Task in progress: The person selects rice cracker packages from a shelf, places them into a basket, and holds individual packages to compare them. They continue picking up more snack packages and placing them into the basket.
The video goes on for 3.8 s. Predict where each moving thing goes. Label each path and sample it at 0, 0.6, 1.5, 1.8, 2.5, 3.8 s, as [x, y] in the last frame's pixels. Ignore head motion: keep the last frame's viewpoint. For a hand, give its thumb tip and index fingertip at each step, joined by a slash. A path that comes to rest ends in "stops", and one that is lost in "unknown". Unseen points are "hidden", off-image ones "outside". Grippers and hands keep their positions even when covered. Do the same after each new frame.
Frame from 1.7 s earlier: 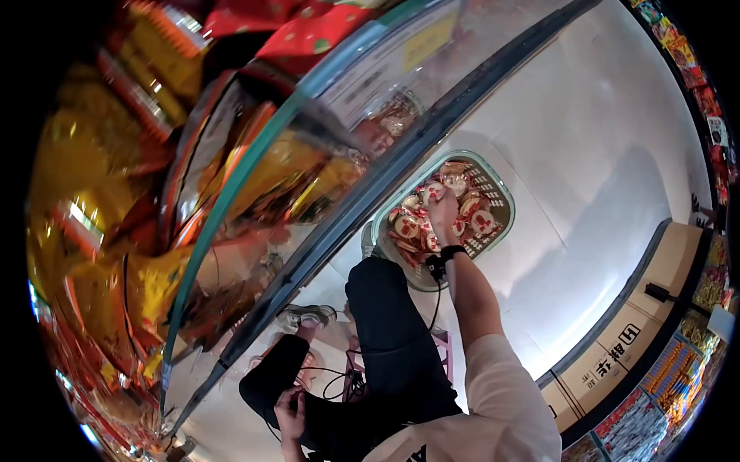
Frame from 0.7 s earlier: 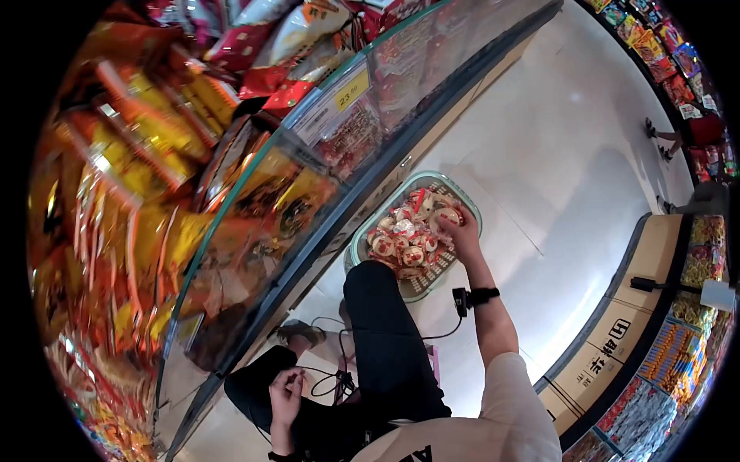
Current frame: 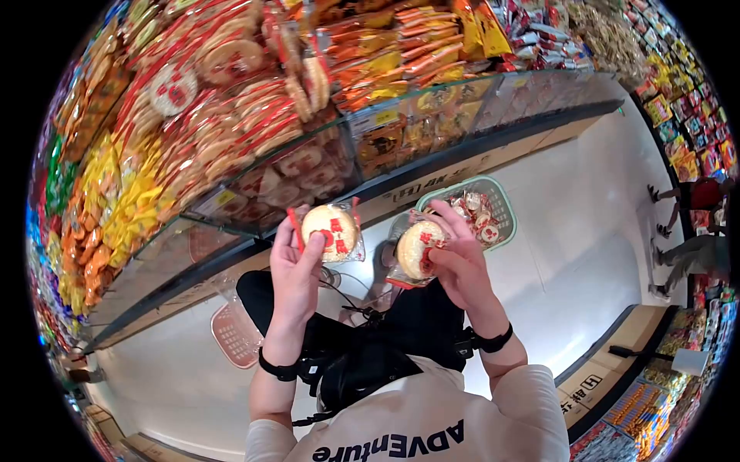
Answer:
round rice cracker pack with red trim: [421, 251] [284, 253] [163, 102] stops
round rice cracker pack with red trim: [330, 233] [251, 252] hidden hidden hidden hidden
left hand: [317, 231]/[307, 205] [247, 272]/[246, 246] [167, 128]/[155, 120] [167, 128]/[154, 122] [149, 149]/[135, 142] [285, 286]/[280, 280]
right hand: [428, 254]/[432, 200] [271, 259]/[272, 207] [160, 93]/[153, 76] [167, 93]/[154, 60] [204, 32]/outside [448, 244]/[452, 237]

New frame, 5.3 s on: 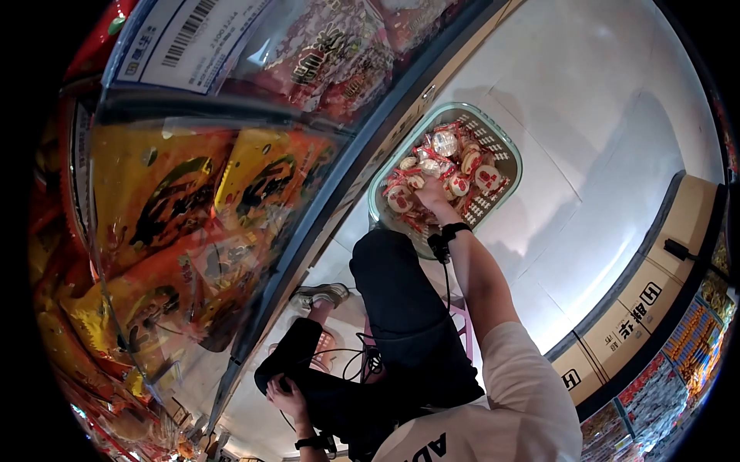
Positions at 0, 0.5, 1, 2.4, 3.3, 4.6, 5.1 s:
round rice cracker pack with red trim: hidden [453, 191] [486, 313] outside outside outside outside
round rice cracker pack with red trim: hidden [424, 193] [418, 336] outside [140, 456] [159, 454] [157, 453]
round rice cracker pack with red trim: hidden hidden [387, 301] outside [126, 454] [145, 451] [143, 450]
left hand: [287, 376]/[282, 373] [287, 371]/[282, 367] [422, 407]/[311, 314] outside outside/[127, 450] outside/[147, 449] [156, 461]/[145, 447]
right hand: [410, 192]/[417, 172] [438, 196]/[445, 181] [454, 331]/[461, 274] outside unknown

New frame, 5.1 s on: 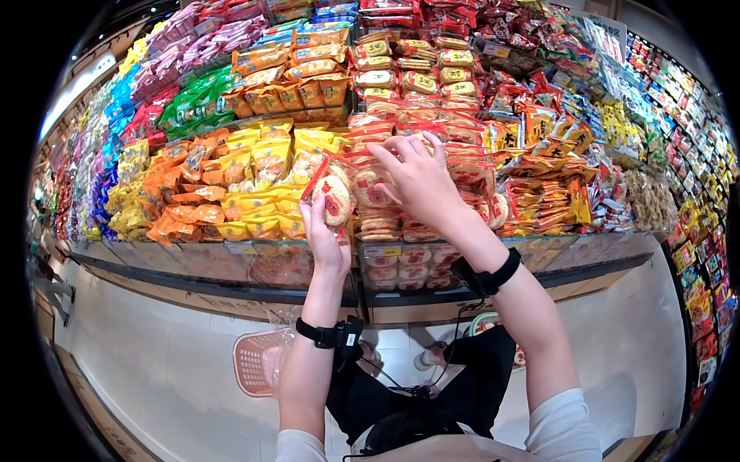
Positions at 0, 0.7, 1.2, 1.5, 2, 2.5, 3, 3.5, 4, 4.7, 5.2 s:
round rice cracker pack with red trim: [332, 199] [315, 217] [307, 226] [311, 231] [356, 231] [319, 222] [370, 143] [359, 175] [369, 176] [372, 164] [372, 164]
round rice cracker pack with red trim: [339, 178] [320, 196] [312, 208] [313, 206] [348, 190] [399, 183] [376, 129] [361, 160] [370, 158] [373, 149] [373, 149]
left hand: [315, 191]/[313, 178] [298, 210]/[298, 194] [289, 223]/[293, 207] [287, 227]/[282, 206] [345, 225]/[327, 197] [307, 216]/[295, 198] [343, 186]/[320, 158] [373, 203]/[320, 158] [388, 208]/[343, 158] [386, 215]/[323, 161] [389, 212]/[372, 165]
right hand: [380, 178]/[374, 147] [378, 202]/[371, 160] [382, 209]/[373, 169] [370, 203]/[378, 154] [368, 184]/[356, 171] [402, 194]/[391, 168] [371, 143]/[367, 96] [358, 172]/[345, 142] [383, 186]/[360, 160] [442, 172]/[445, 139] [432, 181]/[434, 151]

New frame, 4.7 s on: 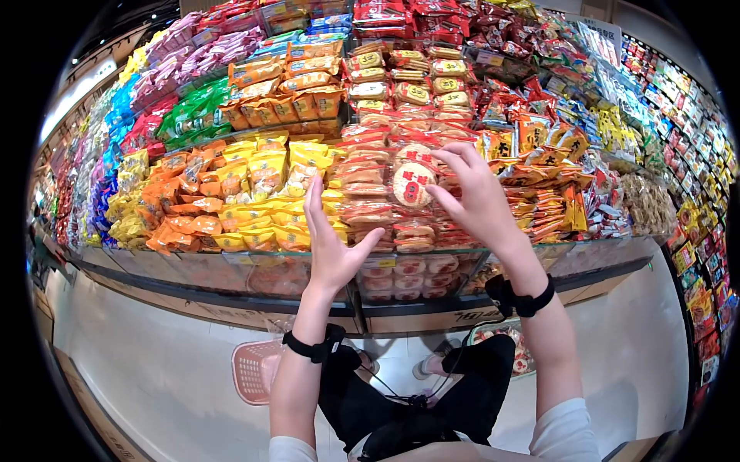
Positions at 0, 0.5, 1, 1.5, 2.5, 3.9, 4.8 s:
round rice cracker pack with red trim: [414, 181] [424, 176] [421, 177] [412, 175] [412, 165] [413, 169] [414, 158]
left hand: [379, 227]/[316, 175] [382, 224]/[364, 178] [383, 221]/[367, 176] [379, 219]/[368, 173] [403, 212]/[396, 179] [401, 201]/[400, 193] [397, 193]/[389, 160]
right hand: [433, 184]/[436, 151] [425, 193]/[426, 162] [418, 200]/[419, 154] [421, 173]/[412, 154] [415, 198]/[411, 165] [427, 179]/[420, 163] [425, 157]/[416, 131]

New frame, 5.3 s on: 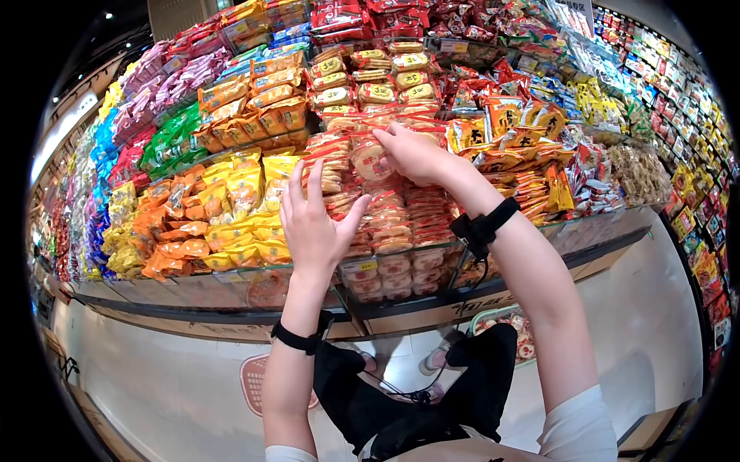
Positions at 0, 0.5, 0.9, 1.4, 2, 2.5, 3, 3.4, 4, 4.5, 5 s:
round rice cracker pack with red trim: [372, 159] [371, 164] [371, 176] [375, 183] hidden hidden hidden hidden hidden hidden hidden
bunch of rice cracker packs: hidden hidden hidden hidden hidden [524, 341] [523, 338] [525, 331] [519, 326] [540, 321] [459, 347]
left hand: [361, 193]/[320, 159] [370, 212]/[328, 167] [362, 231]/[318, 178] [368, 245]/[322, 192] [369, 345]/[367, 342] [351, 355]/[344, 346] [361, 351]/[357, 345] [362, 353]/[358, 345] [364, 352]/[361, 345] [476, 326]/[470, 316] [449, 347]/[432, 326]
right hand: [383, 162]/[376, 131] [379, 176]/[377, 125] [380, 188]/[364, 139] [393, 209]/[369, 145] [549, 316]/[554, 310] [513, 348]/[526, 337] [514, 332]/[531, 341] [520, 325]/[536, 331] [511, 325]/[529, 324] [543, 332]/[534, 306] [460, 369]/[482, 323]

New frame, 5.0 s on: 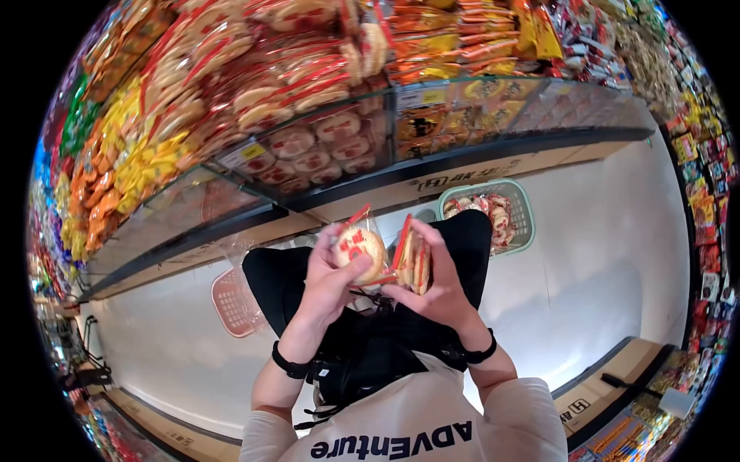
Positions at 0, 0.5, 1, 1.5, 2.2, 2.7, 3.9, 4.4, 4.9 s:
bunch of rice cracker packs: [383, 254] [354, 252] [363, 270] [368, 276] [372, 257] [374, 268] [275, 107] [213, 42] [210, 49]
left hand: [367, 254]/[348, 221] [326, 247]/[341, 225] [367, 282]/[367, 252] [362, 288]/[371, 254] [362, 262]/[360, 232] [352, 277]/[365, 240] [190, 67]/[168, 29] [190, 19]/[194, 10] [192, 125]/[134, 82]
right hand: [387, 287]/[414, 218] [350, 276]/[384, 203] [389, 280]/[365, 225] [382, 293]/[347, 234] [379, 279]/[385, 206] [387, 303]/[367, 283] [283, 157]/[271, 55] [231, 43]/[196, 10] [220, 61]/[194, 15]

